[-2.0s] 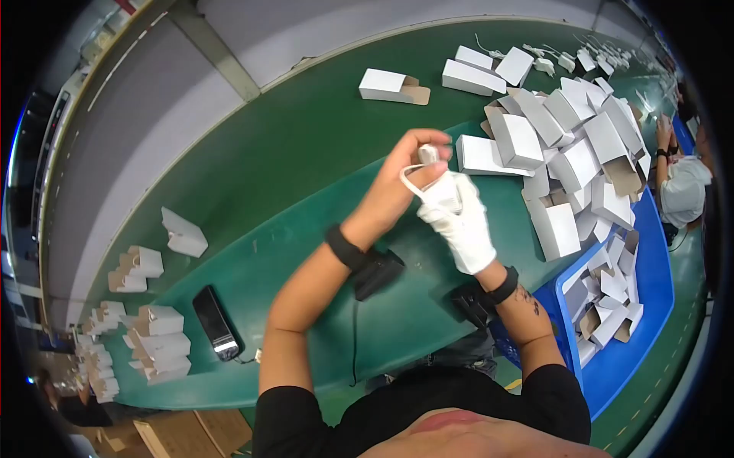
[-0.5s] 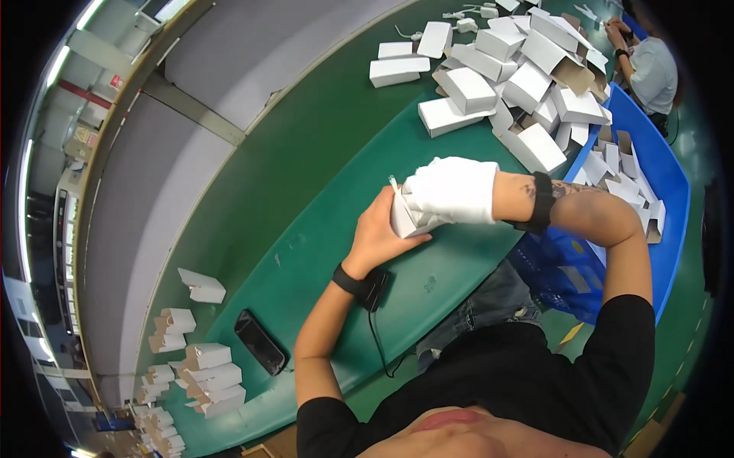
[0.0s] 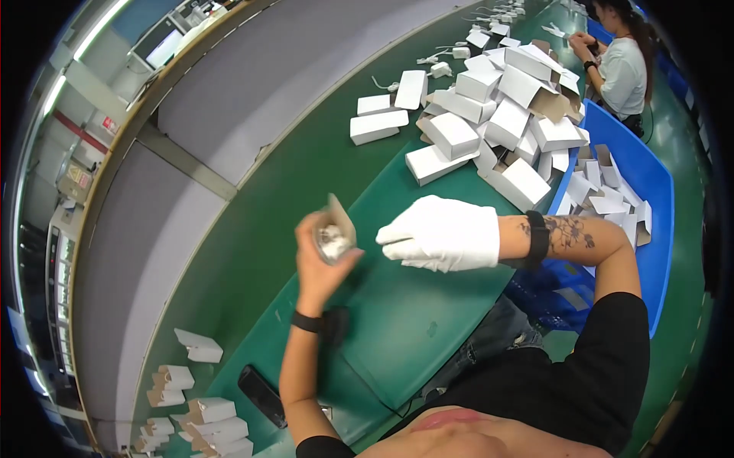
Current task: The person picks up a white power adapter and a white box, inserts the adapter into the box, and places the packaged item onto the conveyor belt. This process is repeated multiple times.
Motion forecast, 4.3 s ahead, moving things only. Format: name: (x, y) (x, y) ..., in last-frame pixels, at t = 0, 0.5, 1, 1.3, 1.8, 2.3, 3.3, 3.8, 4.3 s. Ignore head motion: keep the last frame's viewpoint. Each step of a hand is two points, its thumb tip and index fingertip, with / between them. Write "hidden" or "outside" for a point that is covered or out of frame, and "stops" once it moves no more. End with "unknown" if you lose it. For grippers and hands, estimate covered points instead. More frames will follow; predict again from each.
white cardboard box: (335, 235) (261, 248) stops
white cardboard box: (377, 126) (377, 126) (377, 126) (377, 126) (377, 126) (377, 126) (351, 158) (389, 197) (437, 239)
white power adapter with cable: (440, 70) (440, 70) (435, 65) (433, 63) (431, 62) (388, 22) (453, 179) (462, 212) hidden
left hand: (358, 249)/(321, 214) (271, 240)/(242, 224) (394, 206)/(404, 206) (390, 205)/(402, 202) (404, 208)/(415, 205) (384, 186)/(408, 182) (344, 179)/(333, 145) (402, 228)/(386, 187) (453, 264)/(436, 217)
right hand: (411, 264)/(404, 257) (465, 232)/(458, 219) (367, 18)/(379, 21) (408, 67)/(412, 65) (421, 59)/(426, 57) outside (466, 170)/(433, 168) (486, 190)/(437, 200) (466, 233)/(457, 222)

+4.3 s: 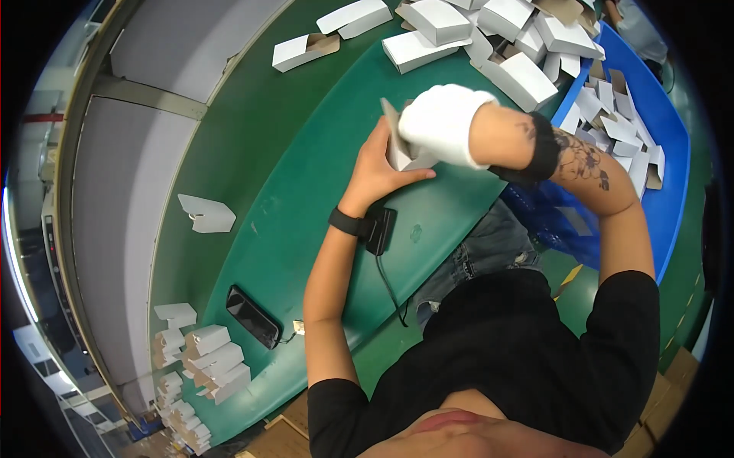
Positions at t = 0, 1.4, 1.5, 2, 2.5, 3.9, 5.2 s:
white cardboard box: (404, 149) (201, 216) stops
white cardboard box: (303, 50) (303, 50) (303, 50) (303, 50) (303, 50) (303, 50) (381, 168)
white power adapter with cable: hidden outside outside (368, 2) (361, 4) (400, 76) (418, 163)
left hand: (429, 179)/(407, 122) (368, 106)/(374, 102) (364, 103)/(370, 101) (360, 100)/(369, 99) (364, 98)/(372, 98) (323, 69)/(331, 61) (383, 192)/(370, 143)
right hand: (443, 143)/(431, 129) outside outside (378, 12)/(383, 8) (372, 8)/(372, 1) (423, 74)/(392, 79) (437, 175)/(415, 159)

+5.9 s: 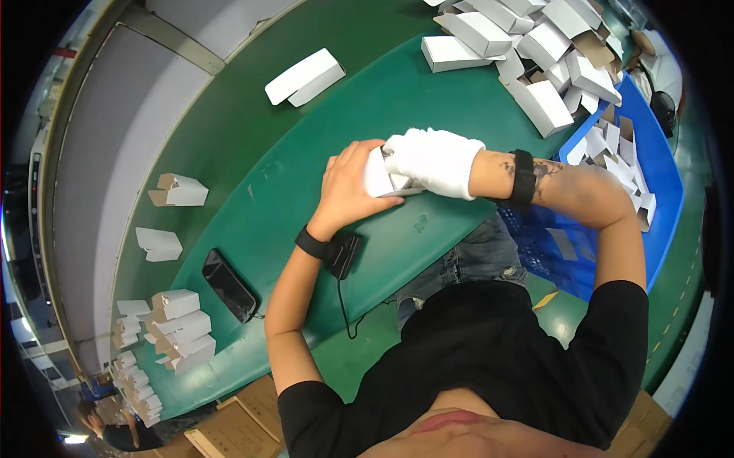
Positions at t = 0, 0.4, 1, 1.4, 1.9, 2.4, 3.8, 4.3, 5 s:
white cardboard box: (388, 174) (360, 176) (225, 156) (167, 202) stops
white cardboard box: (305, 78) (305, 78) (283, 100) (567, 30) hidden hidden hidden hidden hidden
white cardboard box: outside outside outside outside outside outside outside outside (389, 27)
white power adapter with cable: hidden hidden outside outside outside outside (385, 98) (394, 85) (451, 94)
left hand: (394, 197)/(381, 145) (388, 192)/(362, 144) (228, 153)/(211, 146) (207, 158)/(160, 167) (390, 80)/(396, 81) (389, 95)/(396, 97) (338, 67)/(362, 61) (375, 56)/(384, 46) (390, 17)/(351, 15)
right hand: (414, 180)/(401, 170) (377, 176)/(372, 171) (307, 113)/(289, 87) (564, 75)/(578, 37) (579, 53)/(579, 30) outside (384, 72)/(375, 75) (382, 92)/(389, 71) (440, 98)/(445, 58)

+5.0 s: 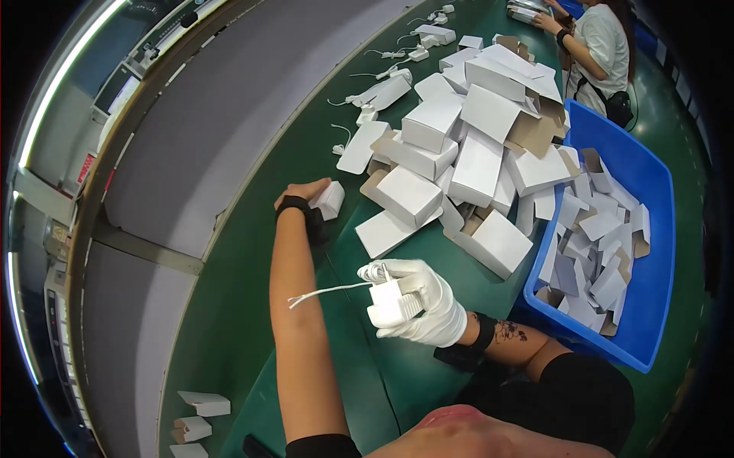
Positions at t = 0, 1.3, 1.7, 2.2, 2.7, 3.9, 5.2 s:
white cardboard box: (328, 200) (374, 361) (370, 354) (293, 310) (208, 375) stops
white power adapter with cable: (391, 303) (394, 331) (374, 339) (302, 299) hidden hidden hidden
white power adapter with cable: (367, 116) (367, 116) (367, 116) (367, 116) (338, 147) (310, 368) (308, 394)
left hand: (327, 184)/(294, 189) (397, 377)/(369, 316) (397, 368)/(369, 322) (309, 316)/(281, 290) (198, 312)/(165, 315) (316, 333)/(315, 299) (259, 351)/(266, 335)
right hand: (375, 333)/(368, 288) (402, 358)/(389, 350) (392, 358)/(386, 350) (303, 268)/(302, 260) (331, 149)/(341, 140) (321, 354)/(304, 288) (333, 387)/(315, 371)

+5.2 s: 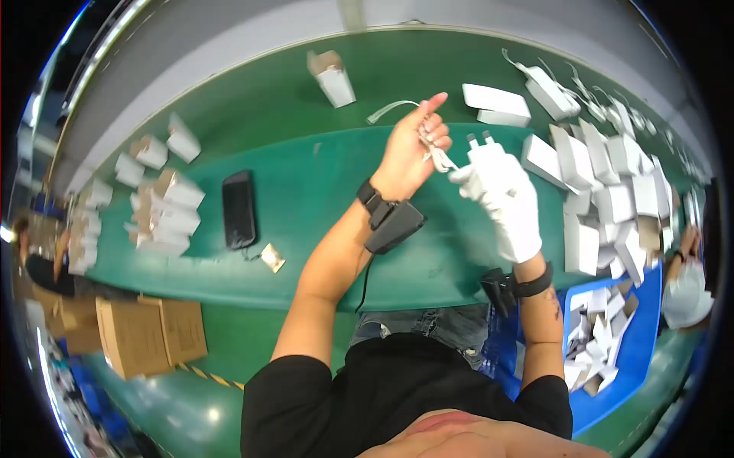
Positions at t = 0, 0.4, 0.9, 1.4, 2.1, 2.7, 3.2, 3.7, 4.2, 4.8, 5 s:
white cardboard box: (497, 104) (497, 104) (444, 97) (420, 104) (479, 187) (382, 82) (368, 74) stops
white cardboard box: (552, 93) (552, 93) (552, 93) (552, 93) (552, 93) (552, 93) (552, 93) (552, 93) (552, 93) (480, 96) (475, 78)
white power adapter with cable: (487, 164) (546, 174) (562, 192) (544, 197) (503, 174) (386, 73) (375, 63) (375, 63) (375, 63) hidden hidden
white power adapter with cable: (589, 102) (589, 102) (589, 102) (589, 102) (589, 102) (538, 94) (552, 95) (571, 40) (520, 165) (573, 186) (589, 194)
left hand: (420, 106)/(444, 105) (526, 143)/(522, 102) (461, 91)/(442, 53) (433, 125)/(428, 95) (477, 218)/(500, 174) (402, 92)/(395, 65) (399, 56)/(375, 26) (498, 93)/(528, 118) (528, 117)/(546, 115) (494, 88)/(468, 54) (478, 85)/(465, 54)
right hand: (479, 185)/(472, 162) (528, 179)/(540, 160) (547, 190)/(566, 176) (562, 208)/(528, 169) (497, 194)/(492, 183) (541, 105)/(536, 93) (532, 94)/(535, 87) (557, 47)/(559, 24) (506, 171)/(524, 145) (549, 187)/(582, 174) (559, 201)/(593, 180)

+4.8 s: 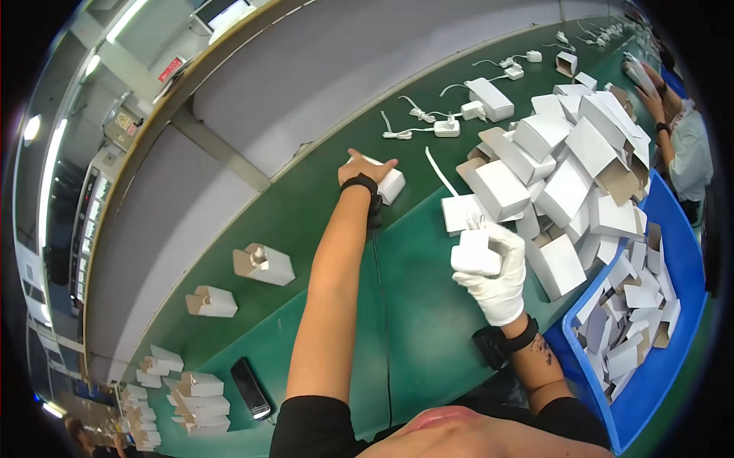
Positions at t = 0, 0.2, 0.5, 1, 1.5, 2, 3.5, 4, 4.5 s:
white cardboard box: (384, 181) (369, 169) (374, 216) (419, 296) (427, 285) (290, 250) (263, 280) stops
white cardboard box: (490, 98) (490, 98) (490, 98) (490, 98) (490, 98) (490, 98) (490, 98) (490, 98) (447, 134)
white power adapter with cable: (476, 253) (492, 255) (506, 306) (442, 317) hidden hidden hidden hidden hidden
white power adapter with cable: (446, 128) (446, 128) (446, 128) (446, 128) (446, 128) (408, 148) (422, 294) (453, 275) (500, 263)
left hand: (389, 166)/(350, 150) (374, 175)/(349, 151) (365, 239)/(366, 193) (411, 315)/(434, 269) (441, 318)/(432, 260) (306, 248)/(284, 230) (380, 235)/(416, 222) (423, 234)/(444, 203) (451, 135)/(421, 114)
right hand: (461, 263)/(488, 220) (470, 278)/(503, 218) (488, 331)/(501, 256) (448, 318)/(439, 284) (434, 299)/(432, 287) (403, 149)/(420, 134) (413, 296)/(419, 258) (431, 283)/(446, 245) (470, 296)/(476, 248)

